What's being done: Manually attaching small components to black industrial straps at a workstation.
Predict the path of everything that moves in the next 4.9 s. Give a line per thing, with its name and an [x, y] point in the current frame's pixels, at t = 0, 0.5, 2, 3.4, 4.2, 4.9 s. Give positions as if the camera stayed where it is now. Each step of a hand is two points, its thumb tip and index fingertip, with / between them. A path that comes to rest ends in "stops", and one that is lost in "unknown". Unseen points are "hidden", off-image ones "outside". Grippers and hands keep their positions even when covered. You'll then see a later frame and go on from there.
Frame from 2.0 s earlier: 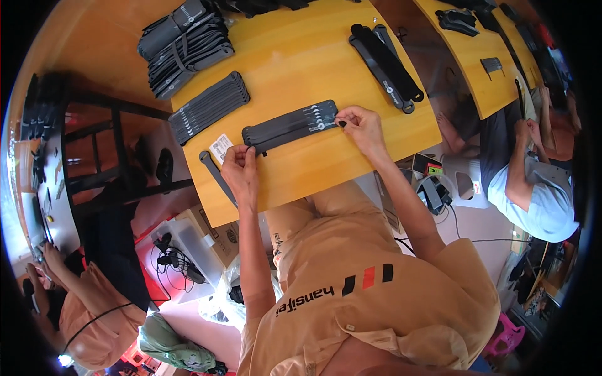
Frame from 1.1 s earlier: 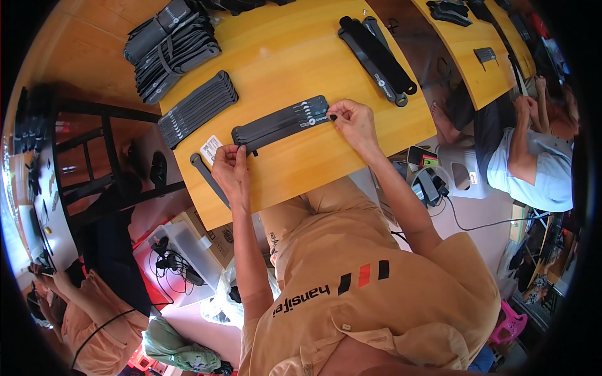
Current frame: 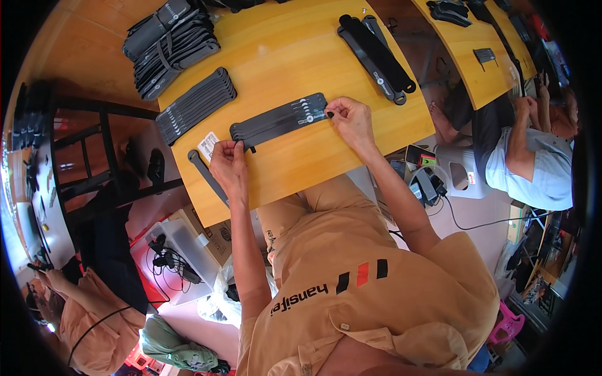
thin stack of dark grey straps: [208, 177] [208, 177] [208, 177] [207, 199] [204, 196] [242, 184]
left hand: [239, 141]/[235, 146] [238, 141]/[234, 146] [263, 159]/[235, 138] [252, 215]/[249, 205] [257, 211]/[251, 205] [266, 229]/[275, 240]
right hand: [331, 112]/[328, 109] [329, 112]/[330, 109] [313, 137]/[312, 119] [274, 223]/[267, 223] [276, 218]/[272, 218] [277, 220]/[272, 222]

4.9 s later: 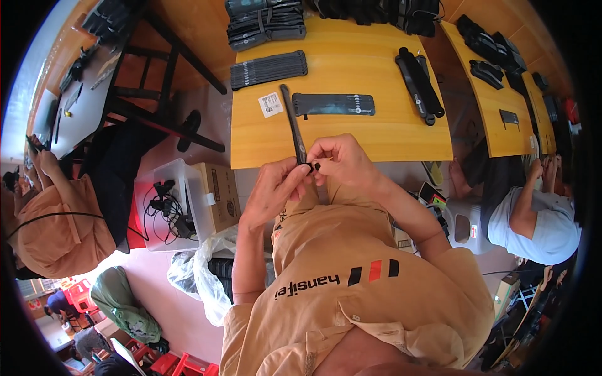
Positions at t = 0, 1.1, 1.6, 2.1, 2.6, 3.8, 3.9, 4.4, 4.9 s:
dark grey strap with white logo: hidden [456, 72] [397, 98] [396, 136] [343, 148] [332, 117] stops
thin stack of dark grey straps: [294, 129] [231, 207] [256, 141] stops
left hand: [306, 164]/[306, 182] [180, 252]/[179, 261] [257, 172]/[266, 182] [259, 164]/[255, 153] [307, 161]/[308, 163] [295, 117]/[290, 118] stops
right hand: [315, 163]/[310, 164] [487, 68]/[479, 72] [455, 86]/[450, 87] [417, 132]/[411, 127] [378, 139]/[374, 133] [373, 122]/[373, 117] stops

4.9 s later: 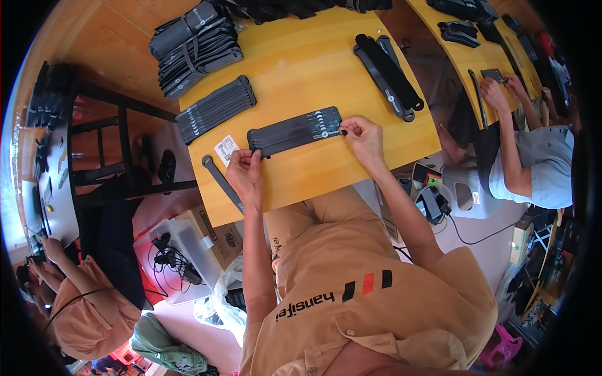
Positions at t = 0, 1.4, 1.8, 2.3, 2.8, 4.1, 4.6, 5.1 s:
thin stack of dark grey straps: [224, 183] [224, 183] [224, 183] [224, 183] [230, 187] [225, 202] [224, 202] [232, 210]
left hand: [257, 151]/[253, 156] [256, 149]/[252, 154] [256, 149]/[251, 153] [214, 191]/[216, 190] [244, 225]/[255, 223] [255, 214]/[256, 206] [256, 212]/[257, 203] [277, 227]/[280, 232]
right hand: [343, 129]/[343, 125] [343, 128]/[344, 125] [342, 126]/[343, 124] [339, 136]/[335, 133] [261, 210]/[244, 202] [292, 225]/[281, 224] [290, 218]/[284, 219] [285, 226]/[282, 224]

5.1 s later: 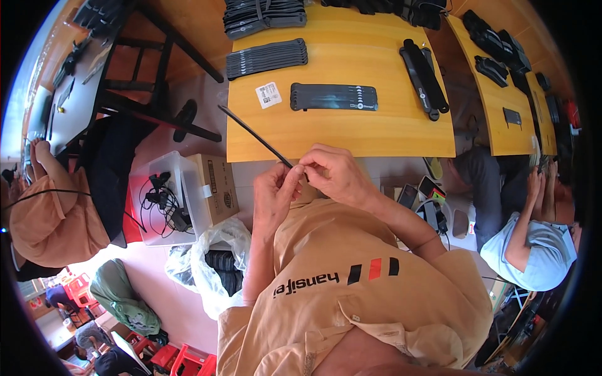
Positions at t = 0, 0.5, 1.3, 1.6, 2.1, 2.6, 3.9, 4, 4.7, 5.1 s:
dark grey strap with white logo: hidden hidden [289, 171] [406, 44] [380, 86] [371, 108] [339, 107] stops
thin stack of dark grey straps: [261, 140] [263, 135] [278, 155] [156, 218] [257, 135] [252, 124] stops
left hand: [299, 167]/[298, 178] [292, 173]/[295, 187] [272, 185]/[274, 202] [152, 241]/[158, 253] [260, 167]/[264, 181] [244, 163]/[256, 172] [293, 110]/[291, 111] stops
right hand: [309, 167]/[306, 164] [303, 168]/[301, 165] [300, 149]/[299, 162] [457, 56]/[446, 55] [439, 99]/[438, 110] [424, 118]/[416, 109] [372, 116]/[372, 112] stops

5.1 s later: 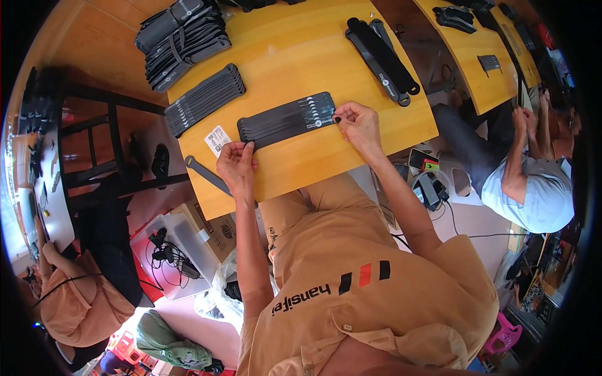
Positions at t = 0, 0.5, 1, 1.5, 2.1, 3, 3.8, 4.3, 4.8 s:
thin stack of dark grey straps: [212, 179] [212, 179] [212, 179] [212, 179] [212, 179] [223, 207] [225, 191] [227, 187] [240, 214]
left hand: [250, 142]/[246, 146] [250, 141]/[246, 146] [250, 141]/[244, 145] [241, 144]/[234, 145] [282, 151]/[254, 124] [240, 213]/[250, 202] [265, 200]/[265, 192] [268, 201]/[270, 199] [270, 221]/[272, 231]
right hand: [336, 117]/[336, 115] [336, 117]/[336, 115] [337, 116]/[337, 114] [344, 116]/[340, 112] [308, 144]/[313, 108] [267, 219]/[255, 216] [289, 211]/[284, 210] [292, 213]/[286, 213] [280, 221]/[277, 219]

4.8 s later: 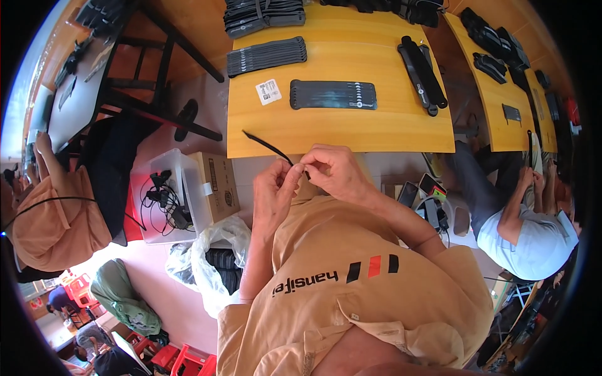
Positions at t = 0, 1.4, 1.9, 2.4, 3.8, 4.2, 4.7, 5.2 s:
dark grey strap with black back: hidden hidden hidden hidden [334, 140] [377, 167] [361, 164] [365, 159]
thin stack of dark grey straps: [273, 149] [266, 153] [275, 153] [287, 165] [216, 175] [164, 166] [214, 109] [253, 129]
left hand: [298, 165]/[295, 179] [288, 167]/[283, 181] [287, 165]/[287, 183] [295, 162]/[290, 183] [151, 189]/[157, 210] [147, 176]/[159, 186] [217, 150]/[226, 142] [269, 159]/[278, 155]
right hand: [308, 167]/[306, 164] [298, 165]/[294, 165] [303, 165]/[298, 168] [302, 163]/[298, 171] [398, 116]/[392, 126] [411, 127]/[410, 141] [391, 149]/[388, 152] [394, 148]/[391, 150]

